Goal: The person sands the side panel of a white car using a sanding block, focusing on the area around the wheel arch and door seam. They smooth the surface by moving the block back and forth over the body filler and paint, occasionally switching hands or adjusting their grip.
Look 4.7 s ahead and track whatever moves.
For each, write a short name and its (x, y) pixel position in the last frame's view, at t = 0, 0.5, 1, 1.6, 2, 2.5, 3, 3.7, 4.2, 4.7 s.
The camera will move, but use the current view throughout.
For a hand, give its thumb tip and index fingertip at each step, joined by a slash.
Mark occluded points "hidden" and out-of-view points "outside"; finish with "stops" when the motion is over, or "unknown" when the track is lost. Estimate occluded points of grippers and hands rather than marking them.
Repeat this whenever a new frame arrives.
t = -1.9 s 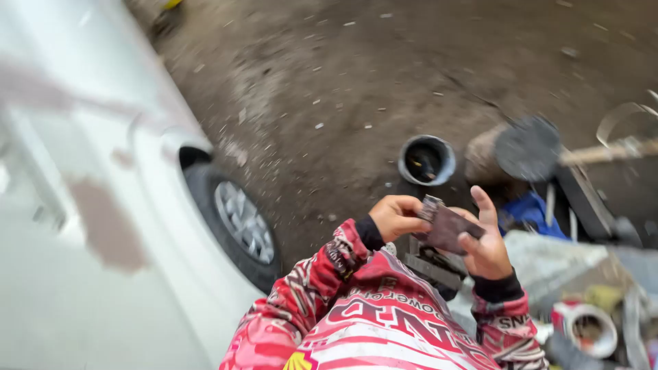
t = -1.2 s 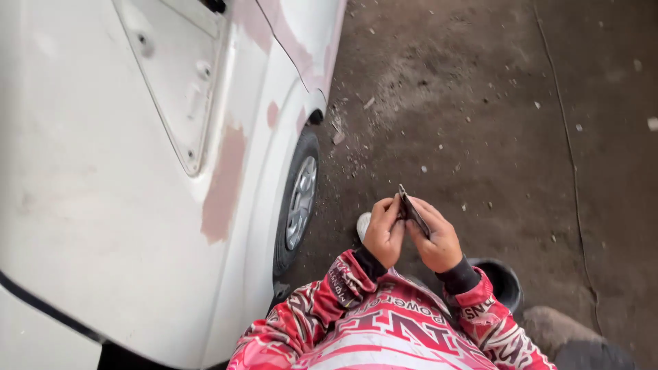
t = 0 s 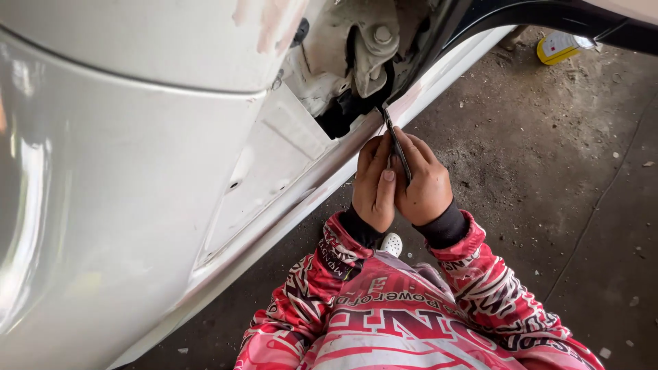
thin dark sanding block: (397, 147) (396, 151) (393, 153) (390, 167) (393, 166) (395, 159) (389, 159) (392, 155) (391, 156) (397, 142)
left hand: (387, 171)/(385, 134) (385, 167)/(386, 134) (383, 175)/(383, 143) (391, 182)/(381, 151) (397, 178)/(385, 146) (408, 175)/(395, 143) (399, 169)/(389, 142) (400, 166)/(385, 130) (401, 168)/(392, 142) (404, 155)/(396, 133)
right hand: (395, 161)/(396, 128) (393, 160)/(394, 128) (391, 165)/(395, 132) (386, 171)/(391, 142) (385, 180)/(396, 140) (389, 180)/(404, 139) (387, 177)/(398, 141) (388, 165)/(396, 127) (388, 172)/(398, 138) (398, 161)/(405, 132)

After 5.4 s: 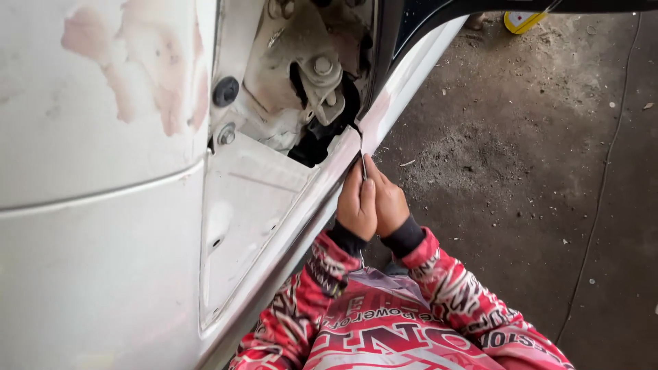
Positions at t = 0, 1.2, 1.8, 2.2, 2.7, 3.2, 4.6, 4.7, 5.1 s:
thin dark sanding block: (363, 166) (366, 162) (367, 153) (362, 157) (363, 140) (361, 159) (363, 160) (364, 154) (364, 160)
left hand: (368, 178)/(359, 154) (373, 174)/(364, 152) (376, 167)/(360, 145) (364, 166)/(359, 144) stops
right hand: (362, 188)/(367, 155) (367, 179)/(370, 148) (369, 168)/(369, 140) (361, 169)/(367, 139) (360, 168)/(365, 137) (360, 171)/(364, 136) (363, 177)/(367, 152) (363, 178)/(367, 152) (361, 172)/(364, 143)

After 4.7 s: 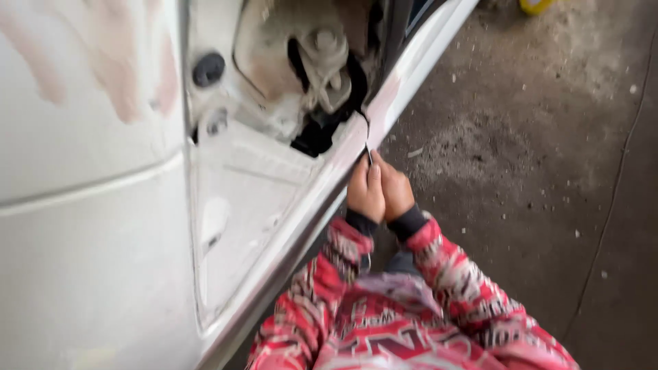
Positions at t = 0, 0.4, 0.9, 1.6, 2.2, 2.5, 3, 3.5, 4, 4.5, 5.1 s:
thin dark sanding block: (369, 155) (370, 163) (367, 173) (366, 164) (362, 174) (361, 188) (348, 190) (346, 187) (324, 194) (333, 193) (341, 189)
left hand: (374, 173)/(368, 155) (374, 170)/(363, 147) (372, 176)/(367, 163) (374, 175)/(368, 161) (374, 178)/(362, 160) (383, 197)/(350, 169) (352, 191)/(336, 179) (349, 186)/(323, 180) (340, 204)/(309, 201) (346, 200)/(311, 202) (347, 192)/(318, 189)
right hand: (369, 180)/(373, 153) (368, 175)/(370, 144) (365, 186)/(368, 162) (370, 182)/(371, 160) (367, 186)/(364, 159) (369, 211)/(362, 170) (419, 197)/(402, 179) (429, 207)/(414, 193) (444, 199)/(424, 191) (458, 187)/(451, 182) (458, 196)/(435, 188)

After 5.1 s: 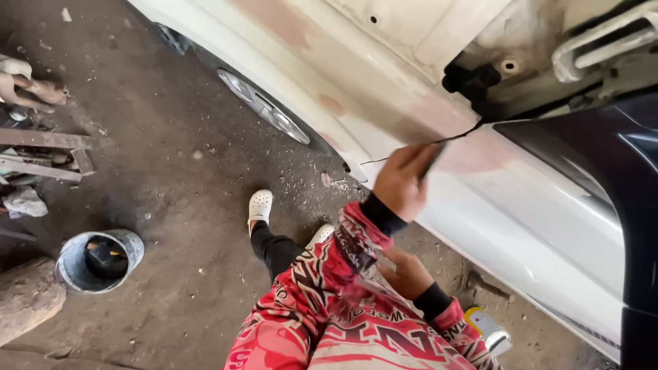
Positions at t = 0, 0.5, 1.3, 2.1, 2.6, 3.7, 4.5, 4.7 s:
thin dark sanding block: (432, 159) (414, 156) (433, 148) (407, 152) (389, 159) (387, 142) (393, 130) (394, 137)
left hand: (424, 166)/(433, 140) (412, 165)/(420, 141) (419, 160)/(429, 134) (401, 165)/(404, 142) (382, 171)/(382, 154) (386, 150)/(384, 131) (382, 138)/(393, 127) (381, 143)/(388, 132)
right hand: (381, 263)/(378, 243) (381, 262)/(378, 243) (383, 271)/(380, 258) (386, 268)/(384, 248) (387, 264)/(386, 247) (389, 268)/(387, 250) (388, 275)/(387, 257) (387, 270)/(385, 251)

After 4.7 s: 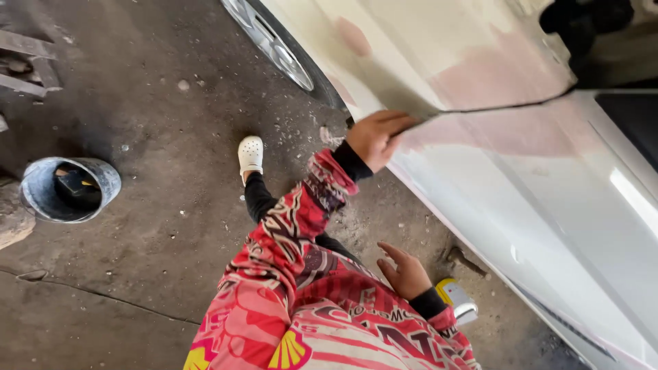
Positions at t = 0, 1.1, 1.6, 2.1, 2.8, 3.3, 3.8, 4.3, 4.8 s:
thin dark sanding block: (415, 123) (373, 127) (436, 131) (420, 138) (391, 198) (371, 200) (389, 178) (483, 125) (475, 118)
left hand: (400, 127)/(410, 117) (371, 135)/(378, 121) (417, 142)/(424, 124) (416, 146)/(430, 129) (386, 192)/(383, 183) (351, 185)/(355, 180) (373, 154)/(379, 147) (456, 69)/(481, 51) (455, 70)/(475, 53)
right hand: (380, 258)/(380, 239) (380, 263)/(379, 244) (379, 260)/(378, 241) (379, 263)/(379, 244) (380, 226)/(395, 181) (373, 213)/(375, 205) (382, 174)/(396, 162) (473, 121)/(493, 118) (470, 114)/(486, 113)

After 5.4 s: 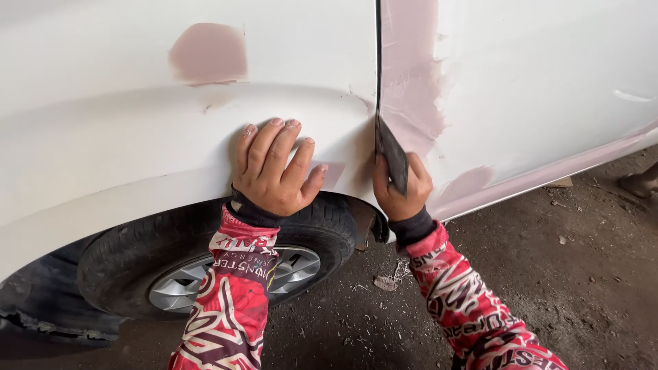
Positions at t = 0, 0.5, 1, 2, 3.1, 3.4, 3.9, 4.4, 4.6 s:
thin dark sanding block: (391, 153) (398, 118) (385, 129) (389, 190) (398, 181) (403, 199) (433, 237) (471, 254) (453, 255)
left hand: (319, 162)/(306, 139) (323, 172)/(309, 152) (318, 178)/(307, 156) (303, 164)/(294, 137) (303, 157)/(297, 133) (299, 163)/(290, 139) (293, 165)/(289, 124) (391, 218)/(398, 194) (428, 248)/(427, 244)
right hand: (383, 157)/(385, 142) (388, 127)/(390, 121) (383, 136)/(395, 107) (392, 191)/(387, 178) (400, 181)/(394, 169) (405, 194)/(401, 182) (428, 243)/(429, 233) (460, 263)/(462, 251) (445, 263)/(443, 256)

